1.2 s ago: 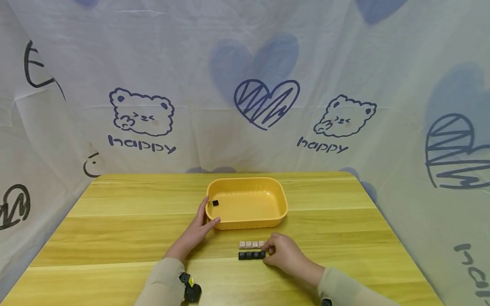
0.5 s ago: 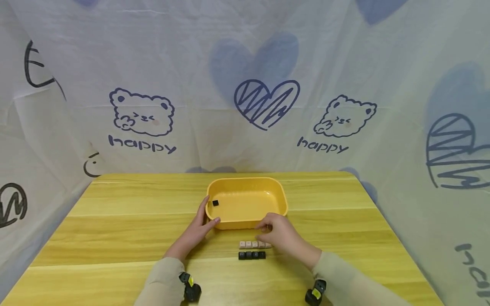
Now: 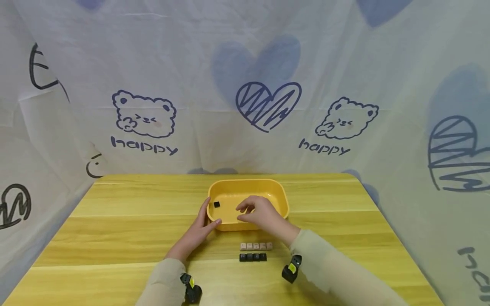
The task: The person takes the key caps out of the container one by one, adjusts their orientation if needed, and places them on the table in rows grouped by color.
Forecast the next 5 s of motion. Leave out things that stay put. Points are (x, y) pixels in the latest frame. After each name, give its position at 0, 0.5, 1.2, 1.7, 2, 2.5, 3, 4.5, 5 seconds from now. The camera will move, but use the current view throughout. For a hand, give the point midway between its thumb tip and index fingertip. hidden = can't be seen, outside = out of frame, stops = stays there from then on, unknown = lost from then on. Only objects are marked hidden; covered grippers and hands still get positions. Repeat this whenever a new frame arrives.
black key cap: (217, 204) (217, 204) (217, 204) (217, 207) (224, 209) (240, 209) (248, 203) (276, 240) (274, 252)
right hand: (235, 212) (223, 206) (214, 206) (216, 210) (224, 211) (239, 210) (246, 203) (270, 236) (271, 249)

